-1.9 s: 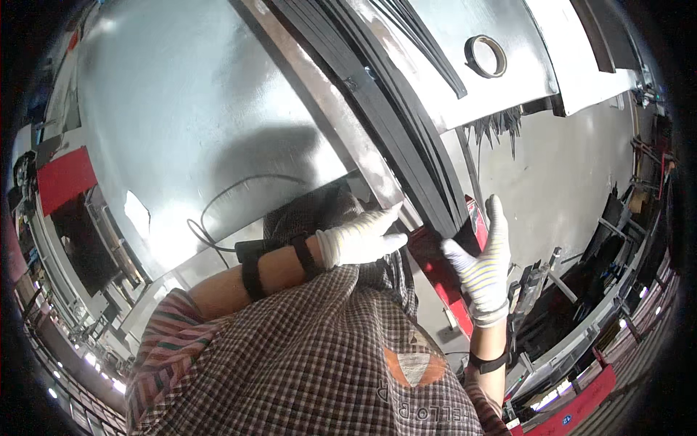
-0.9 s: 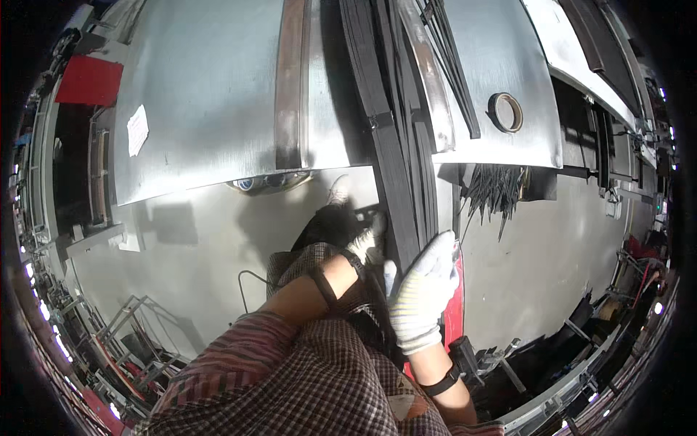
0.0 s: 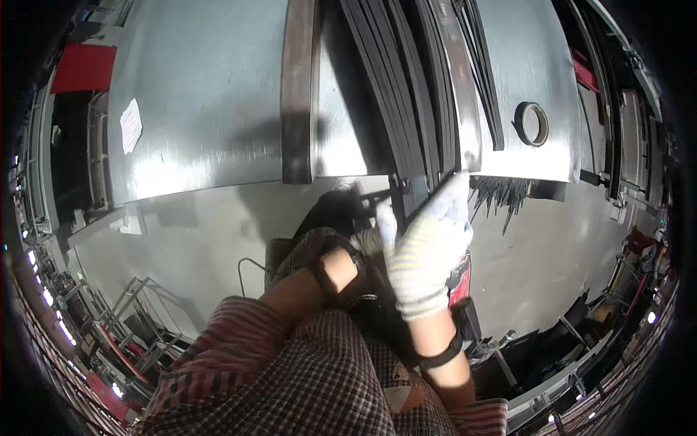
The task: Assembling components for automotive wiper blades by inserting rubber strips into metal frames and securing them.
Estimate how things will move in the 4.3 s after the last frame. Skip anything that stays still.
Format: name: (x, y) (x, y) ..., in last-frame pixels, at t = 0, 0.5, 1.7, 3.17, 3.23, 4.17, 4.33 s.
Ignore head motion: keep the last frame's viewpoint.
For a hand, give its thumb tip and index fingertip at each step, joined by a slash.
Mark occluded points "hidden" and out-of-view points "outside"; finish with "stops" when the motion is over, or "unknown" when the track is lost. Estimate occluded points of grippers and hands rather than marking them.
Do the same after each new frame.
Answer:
bundle of black rubber strips: (419, 163) (425, 179) (409, 186) (416, 183) (416, 182) (413, 184) (414, 141)
piece of black binding tape: (412, 185) (412, 185) (412, 185) (404, 228) (404, 225) (385, 229) (377, 217)
left hand: (355, 233)/(382, 232) (396, 206)/(408, 207) (396, 219)/(368, 187) (424, 258)/(408, 223) (421, 256)/(403, 222) (391, 220)/(404, 211) (429, 251)/(400, 222)
right hand: (399, 210)/(475, 177) (406, 233)/(478, 203) (431, 222)/(431, 206) (442, 221)/(444, 207) (443, 219)/(444, 212) (401, 248)/(405, 231) (384, 219)/(389, 205)

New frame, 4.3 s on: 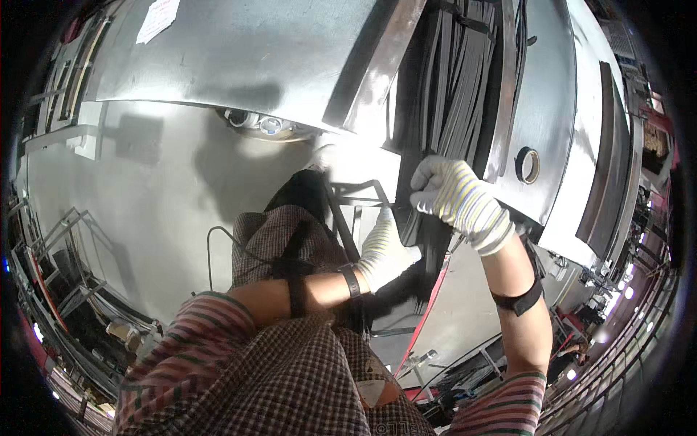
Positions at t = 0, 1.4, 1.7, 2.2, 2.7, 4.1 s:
bundle of black rubber strips: (436, 147) (459, 134) (460, 134) (441, 153) stops
piece of black binding tape: (419, 196) outside hidden (499, 224) hidden (567, 234)
left hand: (416, 248)/(396, 214) (438, 223)/(405, 182) (433, 223)/(407, 179) (515, 245)/(530, 192) (544, 226)/(541, 226) (493, 250)/(532, 221)
right hand: (413, 202)/(419, 191) outside unknown

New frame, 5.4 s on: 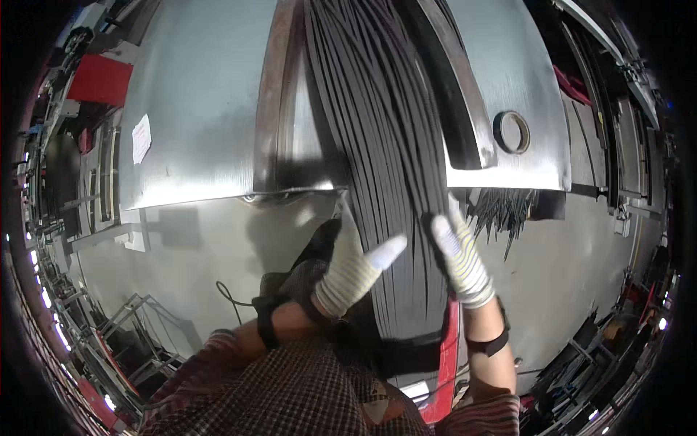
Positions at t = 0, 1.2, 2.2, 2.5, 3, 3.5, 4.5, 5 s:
bundle of black rubber strips: (397, 185) (395, 191) (385, 204) (390, 219) (393, 207) (386, 206) (381, 220) (402, 224)
left hand: (397, 243)/(356, 184) (379, 235)/(362, 200) (390, 255)/(368, 224) (390, 270)/(362, 224) (396, 260)/(377, 223) (392, 244)/(372, 209) (385, 260)/(362, 222) (401, 247)/(388, 215)
right hand: (433, 218)/(432, 184) (427, 213)/(430, 186) (404, 247)/(414, 228) (407, 255)/(416, 222) (414, 242)/(420, 230) (402, 221)/(417, 209) (395, 257)/(424, 221) (413, 251)/(431, 226)

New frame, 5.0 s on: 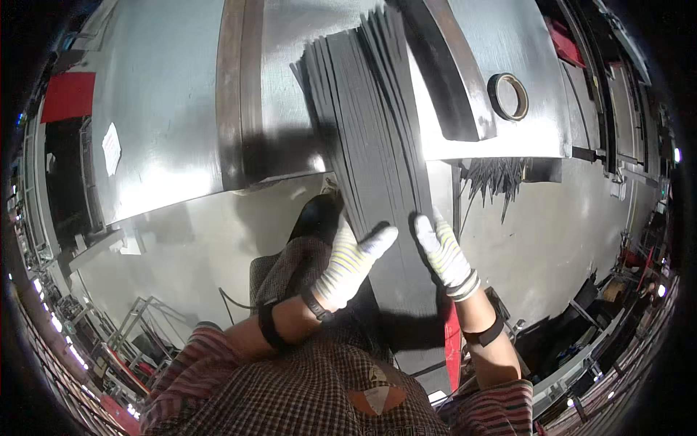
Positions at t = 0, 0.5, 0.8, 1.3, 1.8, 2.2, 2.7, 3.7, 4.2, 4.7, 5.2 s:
bundle of black rubber strips: (390, 207) (404, 191) (415, 177) (423, 185) (420, 215) (420, 215) (420, 215) (420, 215) (427, 217) (417, 222) (411, 242)
roll of black tape: (507, 96) (507, 96) (507, 96) (507, 96) (532, 122) (446, 279) (480, 217) (415, 273) (471, 226) hidden hidden
left hand: (392, 231)/(374, 196) (393, 204)/(379, 184) (401, 188)/(391, 172) (399, 172)/(394, 163) (367, 218)/(348, 195) (425, 299)/(413, 284) (384, 248)/(381, 244) (402, 288)/(397, 244) (423, 271)/(412, 230) (403, 234)/(380, 190) (399, 220)/(380, 189)
right hand: (406, 231)/(422, 202) (424, 198)/(425, 178) (428, 196)/(433, 172) (467, 146)/(471, 132) (522, 142)/(528, 133) (432, 319)/(450, 288) (464, 229)/(469, 220) (397, 315)/(430, 253) (458, 229)/(461, 224) (441, 226)/(452, 210) (437, 201)/(436, 179)

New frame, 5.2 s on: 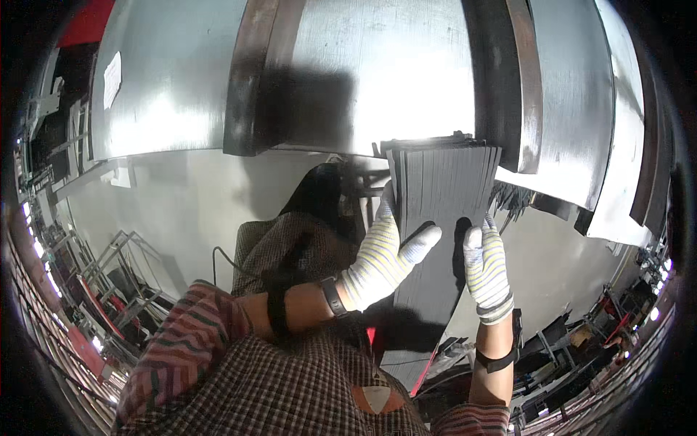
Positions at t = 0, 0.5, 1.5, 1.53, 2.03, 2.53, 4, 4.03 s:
bundle of black rubber strips: (430, 262) (438, 260) (434, 271) (434, 271) (448, 228) (432, 231) (445, 266) (449, 266)
roll of black tape: hidden hidden (522, 219) (512, 221) (437, 214) (336, 206) (559, 114) (559, 114)
left hand: (420, 230)/(409, 190) (406, 224)/(429, 198) (370, 236)/(356, 228) (379, 231)/(365, 224) (389, 207)/(395, 196) (344, 207)/(359, 198) (442, 243)/(424, 212) (445, 241)/(427, 212)
right hand: (469, 226)/(471, 200) (475, 212)/(489, 201) (506, 234)/(516, 235) (498, 229)/(506, 229) (397, 229)/(490, 217) (392, 221)/(484, 202) (553, 195)/(565, 184) (538, 216)/(544, 205)

